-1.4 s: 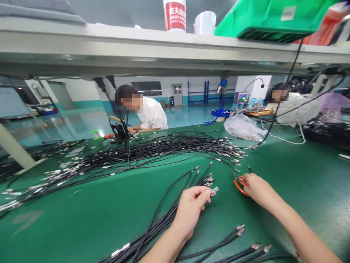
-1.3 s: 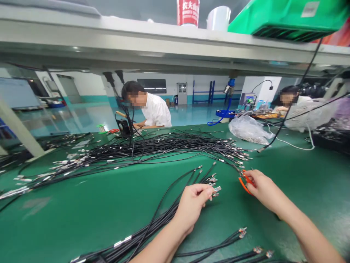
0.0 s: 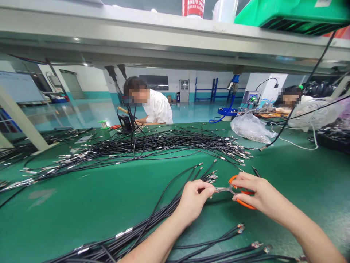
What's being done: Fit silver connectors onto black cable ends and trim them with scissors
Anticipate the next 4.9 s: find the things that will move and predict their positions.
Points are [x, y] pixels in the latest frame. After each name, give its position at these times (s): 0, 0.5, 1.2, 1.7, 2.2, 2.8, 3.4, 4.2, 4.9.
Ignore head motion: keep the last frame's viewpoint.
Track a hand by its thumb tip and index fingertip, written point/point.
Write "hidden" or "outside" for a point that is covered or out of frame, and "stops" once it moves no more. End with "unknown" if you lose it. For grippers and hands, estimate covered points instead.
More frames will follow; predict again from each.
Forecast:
orange-handled scissors: [237, 191] [238, 191] [243, 186] [244, 187] [258, 187] stops
black cable with silver connector: [214, 191] [214, 191] [217, 190] [215, 187] [216, 189] [218, 190] [235, 236] hidden hidden
black cable with silver connector: hidden hidden hidden hidden hidden hidden [214, 194] [222, 193] [222, 193]
left hand: [215, 190]/[217, 196] [215, 190]/[218, 197] [216, 189]/[217, 195] [214, 188]/[214, 194] [216, 189]/[216, 197] [219, 189]/[220, 197] [235, 240]/[236, 244] [220, 197]/[223, 194] [222, 196]/[224, 198]
right hand: [234, 195]/[230, 191] [235, 195]/[230, 190] [241, 186]/[239, 187] [249, 189]/[247, 192] [220, 185]/[224, 197] [221, 187]/[227, 198] [222, 195]/[218, 194] [226, 189]/[227, 196] [223, 188]/[231, 199]

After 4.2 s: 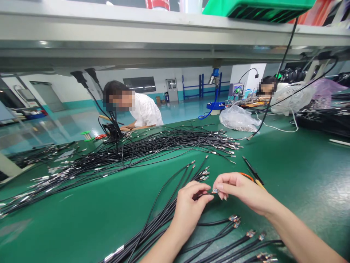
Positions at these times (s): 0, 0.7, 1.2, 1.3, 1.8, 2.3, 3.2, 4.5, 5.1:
left hand: [212, 196]/[215, 192] [214, 194]/[216, 196] [214, 193]/[214, 194] [214, 193]/[213, 193] [214, 194]/[214, 194] [212, 195]/[213, 195] [213, 194]/[214, 197] [214, 193]/[213, 195] [213, 192]/[214, 202]
right hand: [217, 187]/[218, 193] [214, 186]/[223, 196] [215, 186]/[224, 196] [215, 186]/[224, 196] [214, 185]/[223, 196] [213, 187]/[222, 197] [214, 188]/[221, 199] [213, 182]/[216, 192] [213, 180]/[222, 193]

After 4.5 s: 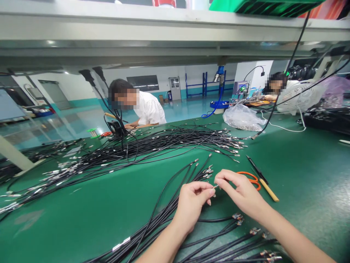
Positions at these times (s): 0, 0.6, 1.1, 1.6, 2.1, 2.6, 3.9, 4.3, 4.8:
black cable with silver connector: [215, 187] [216, 187] [216, 188] [225, 215] [237, 223] stops
left hand: [217, 190]/[216, 192] [216, 189]/[217, 198] [217, 191]/[218, 195] [213, 212]/[221, 216] [221, 214]/[223, 211] [215, 195]/[219, 194] [219, 191]/[219, 192] [220, 193]/[221, 193] [213, 193]/[217, 195]
right hand: [217, 179]/[220, 189] [217, 177]/[225, 191] [215, 177]/[223, 192] [239, 209]/[240, 214] [220, 192]/[214, 194] [222, 186]/[221, 188] [218, 182]/[229, 194] [218, 183]/[230, 195] [218, 184]/[227, 195]

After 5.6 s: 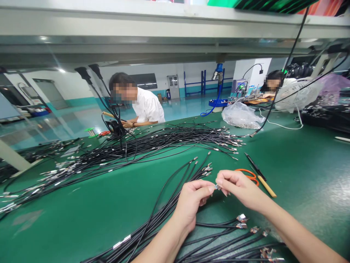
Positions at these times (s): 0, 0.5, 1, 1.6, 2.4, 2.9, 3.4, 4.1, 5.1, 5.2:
black cable with silver connector: [215, 188] [216, 187] [215, 186] [216, 187] [229, 225] [229, 214] stops
left hand: [215, 189]/[217, 191] [216, 188]/[217, 191] [218, 191]/[215, 189] [216, 192]/[217, 190] [216, 216]/[226, 222] [192, 193]/[194, 184] [213, 188]/[218, 193] [215, 189]/[218, 192] stops
right hand: [217, 181]/[226, 192] [217, 182]/[227, 193] [217, 179]/[227, 190] [219, 181]/[227, 190] [214, 179]/[214, 182] [215, 175]/[219, 182] [215, 179]/[220, 187] [216, 179]/[225, 189] stops

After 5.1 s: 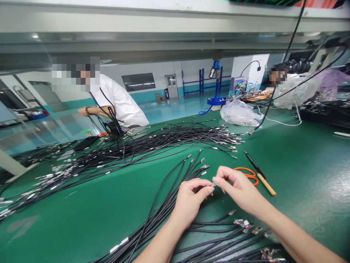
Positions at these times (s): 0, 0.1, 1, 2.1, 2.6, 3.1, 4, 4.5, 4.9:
orange-handled scissors: [247, 174] [247, 174] [247, 174] [247, 174] [247, 174] [247, 174] [247, 174] [247, 174] [238, 173]
left hand: [214, 189]/[216, 189] [215, 189]/[216, 191] [212, 186]/[215, 193] [211, 187]/[213, 197] [212, 187]/[213, 198] [211, 187]/[212, 198] [212, 189]/[217, 196] [212, 188]/[215, 199] [211, 183]/[212, 194]
right hand: [214, 178]/[225, 187] [214, 179]/[224, 188] [214, 177]/[224, 188] [211, 187]/[216, 188] [214, 183]/[216, 188] [214, 184]/[216, 189] [219, 183]/[216, 190] [215, 184]/[217, 189] [224, 169]/[222, 173]

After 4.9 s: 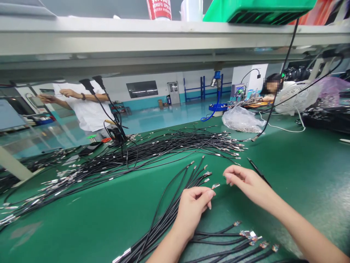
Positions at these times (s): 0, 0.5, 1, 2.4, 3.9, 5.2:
orange-handled scissors: [242, 181] [235, 180] [223, 187] [222, 192] [228, 186] [250, 180]
black cable with silver connector: [214, 187] [206, 178] [201, 178] [201, 179] [218, 191] hidden
left hand: [216, 191]/[217, 202] [209, 187]/[209, 181] [202, 180]/[205, 181] [203, 183]/[206, 182] [219, 194]/[220, 200] [203, 198]/[208, 198]
right hand: [228, 176]/[227, 181] [236, 182]/[233, 181] [220, 189]/[224, 184] [218, 190]/[221, 187] [216, 186]/[223, 185] [218, 220]/[211, 222]

